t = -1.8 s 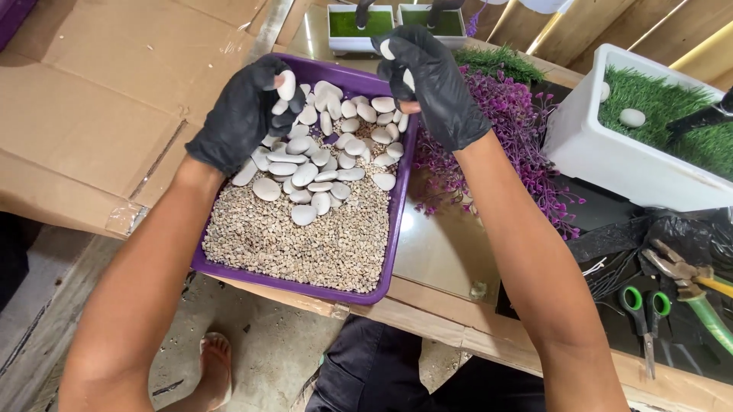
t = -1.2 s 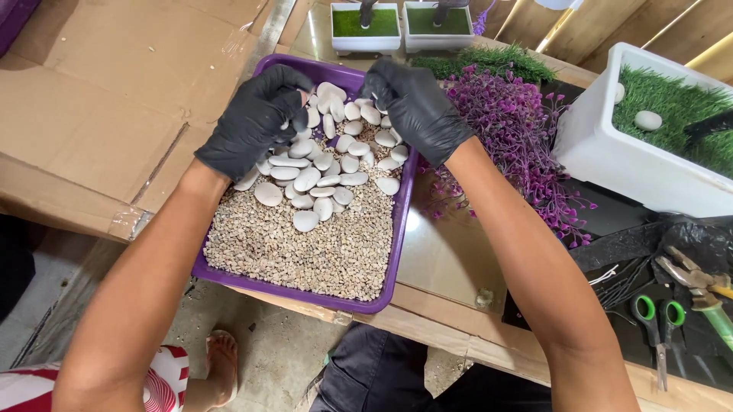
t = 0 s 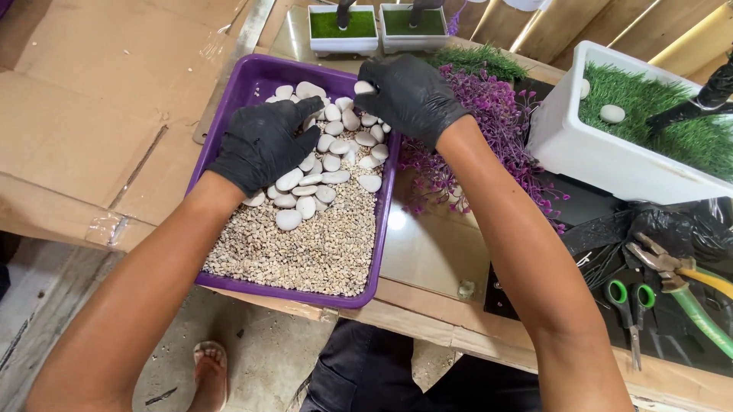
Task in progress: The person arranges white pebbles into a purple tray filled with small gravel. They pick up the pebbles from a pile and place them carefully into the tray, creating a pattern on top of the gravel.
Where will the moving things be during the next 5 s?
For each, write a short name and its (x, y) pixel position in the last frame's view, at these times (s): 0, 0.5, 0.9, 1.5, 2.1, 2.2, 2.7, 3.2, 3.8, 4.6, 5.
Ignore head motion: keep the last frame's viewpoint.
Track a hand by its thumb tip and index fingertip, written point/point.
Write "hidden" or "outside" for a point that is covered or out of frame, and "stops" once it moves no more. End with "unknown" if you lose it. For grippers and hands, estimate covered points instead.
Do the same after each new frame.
handful of smooth white pebbles: (365, 88) (371, 79) (364, 88) hidden hidden hidden hidden hidden hidden (367, 123) (359, 117)
left hand: (315, 130)/(320, 104) (314, 129)/(319, 107) (312, 128)/(317, 106) (322, 133)/(333, 123) (319, 136)/(332, 122) (317, 135)/(322, 122) (322, 132)/(318, 123) (316, 125)/(312, 103) (317, 144)/(317, 130) (325, 148)/(326, 133) (332, 127)/(332, 120)
right hand: (356, 93)/(364, 87) (356, 80)/(370, 89) (347, 94)/(356, 89) (343, 125)/(351, 106) (376, 85)/(382, 110) (380, 99)/(385, 112) (392, 106)/(390, 116) (368, 116)/(379, 104) (365, 168)/(363, 149) (357, 120)/(358, 108) (351, 117)/(348, 105)

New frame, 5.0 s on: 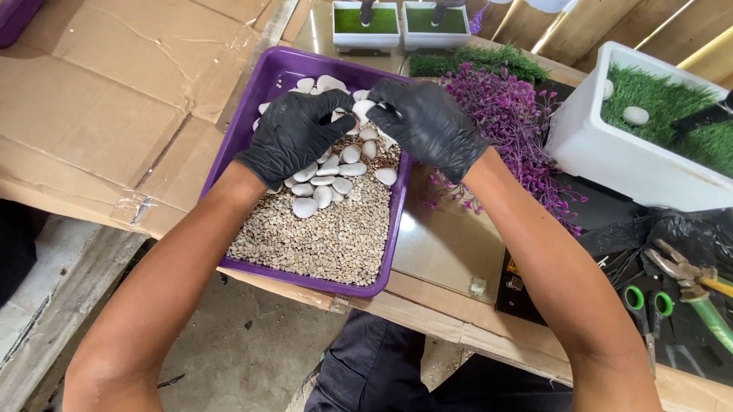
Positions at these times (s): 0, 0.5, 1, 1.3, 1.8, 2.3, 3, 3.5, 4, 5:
handful of white oval pebbles: (337, 116) (321, 141) (306, 165) (217, 124) (260, 183) (269, 172) (306, 185) hidden hidden (643, 92)
handful of smooth white pebbles: (378, 112) (382, 102) (328, 171) (350, 160) hidden hidden hidden hidden hidden (658, 130)
left hand: (351, 120)/(352, 114) (328, 125)/(338, 128) (320, 177)/(306, 165) (210, 95)/(255, 107) (273, 184)/(272, 168) (279, 177)/(262, 175) (322, 190)/(319, 182) (620, 48)/(619, 61) (684, 8)/(691, 13) (334, 194)/(334, 162)
right hand: (371, 111)/(368, 100) (368, 88)/(360, 105) (329, 175)/(321, 167) (334, 161)/(325, 149) (332, 171)/(316, 164) (342, 166)/(335, 162) (357, 179)/(364, 173) (638, 64)/(646, 88) (666, 106)/(669, 88) (473, 196)/(466, 186)

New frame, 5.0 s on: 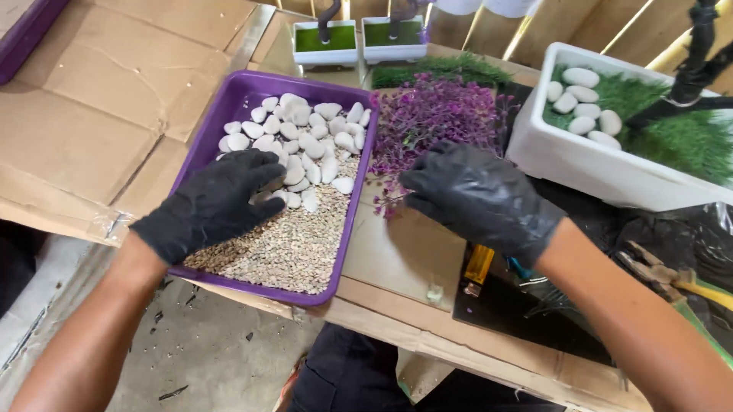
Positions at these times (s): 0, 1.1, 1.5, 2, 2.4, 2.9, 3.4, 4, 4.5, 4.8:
handful of small white pebbles: hidden hidden hidden hidden hidden hidden hidden hidden (321, 168) (324, 124)
left hand: (285, 203)/(286, 172) (279, 200)/(278, 191) (283, 204)/(280, 178) (276, 207)/(282, 180) (277, 208)/(282, 184) (272, 200)/(271, 192) (264, 195)/(267, 184) (279, 202)/(280, 186) (284, 211)/(283, 193) (263, 196)/(265, 175)
right hand: (413, 200)/(408, 190) (304, 191)/(304, 178) (303, 199)/(307, 183) (318, 198)/(303, 192) (313, 187)/(315, 191) (312, 179)/(316, 186) (324, 186)/(304, 174) (314, 198)/(312, 184) (323, 171)/(308, 158) (325, 122)/(300, 112)

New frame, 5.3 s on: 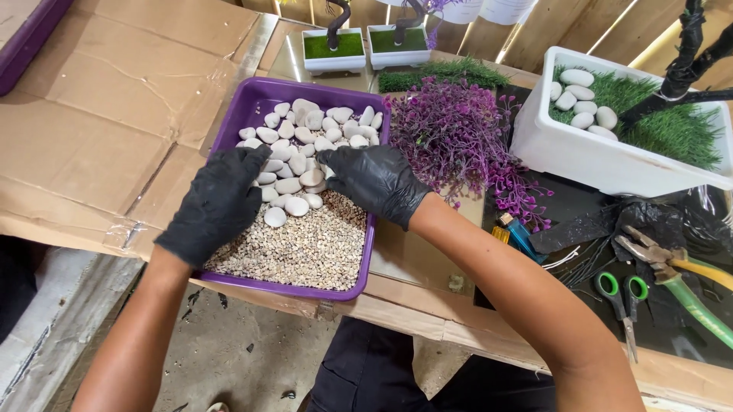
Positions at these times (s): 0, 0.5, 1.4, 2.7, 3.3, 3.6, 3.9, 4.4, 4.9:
handful of small white pebbles: hidden hidden hidden (334, 172) (340, 164) (344, 160) (343, 158) (343, 165) (343, 173)
left hand: (259, 190)/(267, 149) (274, 170)/(271, 156) (252, 198)/(243, 178) (299, 151)/(298, 113) (285, 145)/(280, 130) (326, 147)/(326, 141) (324, 154)/(321, 149) (322, 137)/(317, 137) (342, 156)/(334, 141)
right hand: (328, 182)/(328, 161) (327, 181)/(334, 169) (332, 183)/(335, 169) (335, 180)/(331, 163) (338, 172)/(335, 153) (348, 162)/(344, 147) (343, 159)/(338, 148) (329, 178)/(326, 168) (329, 142)/(326, 154)

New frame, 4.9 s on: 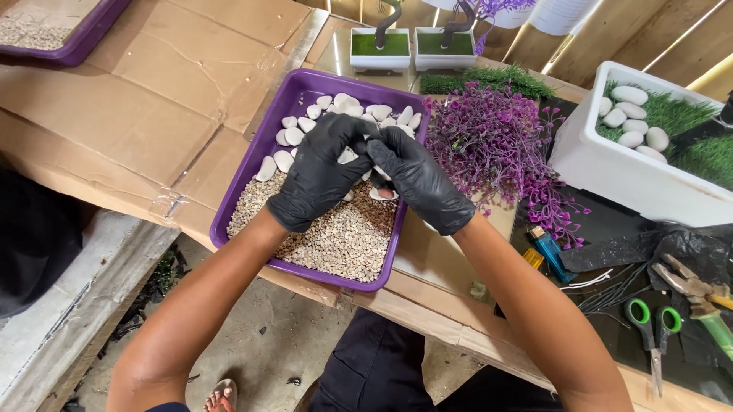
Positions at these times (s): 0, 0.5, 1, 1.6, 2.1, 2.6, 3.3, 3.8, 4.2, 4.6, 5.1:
handful of small white pebbles: (379, 169) (381, 163) (384, 158) (388, 160) (385, 162) (394, 152) (407, 148) (421, 139) (439, 128) (448, 127) (454, 122)
left hand: (380, 153)/(374, 137) (339, 189)/(325, 172) (376, 176)/(369, 155) (310, 166)/(297, 153) (315, 168)/(309, 166) (326, 159)/(321, 140) (340, 130)/(337, 121) (387, 119)/(377, 126) (360, 138)/(356, 130) (386, 140)/(377, 122) (390, 135)/(389, 126)
right hand: (370, 138)/(365, 149) (372, 153)/(365, 148) (364, 151)/(364, 153) (366, 149)/(369, 154) (357, 153)/(366, 159) (370, 144)/(374, 154) (378, 138)/(383, 156) (407, 120)/(411, 130) (442, 97)/(429, 112) (437, 102)/(434, 117) (438, 97)/(436, 114)

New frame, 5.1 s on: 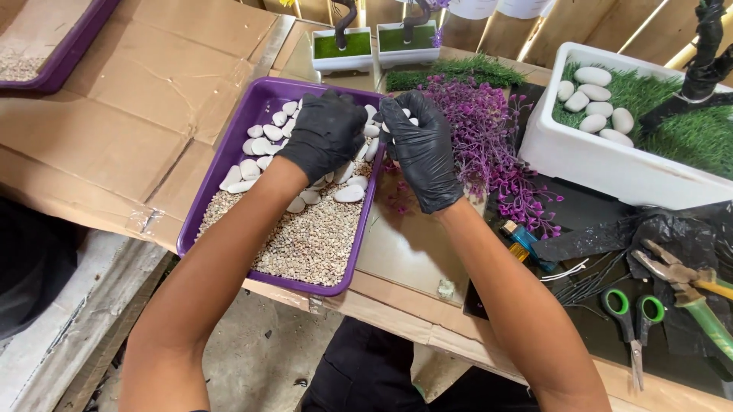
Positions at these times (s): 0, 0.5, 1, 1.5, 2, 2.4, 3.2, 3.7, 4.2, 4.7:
purple tray of gravel and pebbles: (289, 187) (289, 187) (289, 187) (289, 187) (289, 187) (295, 191) (295, 191) (332, 206) stops
handful of small white pebbles: (400, 119) (410, 114) (406, 118) (404, 111) (404, 114) (414, 112) (396, 118) (409, 118) (395, 125) (378, 129)
small oval white pebble: hidden hidden hidden hidden hidden hidden (287, 126) (325, 139) (361, 122) (367, 125)
left hand: (358, 135)/(357, 126) (327, 134)/(327, 123) (377, 111)/(369, 96) (360, 131)/(366, 118) (369, 140)/(368, 130) (391, 151)/(390, 140) (291, 127)/(286, 114) (330, 141)/(325, 133) (361, 126)/(365, 106) (365, 126)/(363, 107)
right hand: (381, 95)/(381, 112) (385, 90)/(387, 101) (386, 95)/(384, 99) (396, 89)/(393, 98) (402, 86)/(398, 96) (410, 81)/(405, 90) (392, 95)/(387, 104) (381, 99)/(387, 103) (378, 113)/(383, 103) (361, 128)/(362, 104)

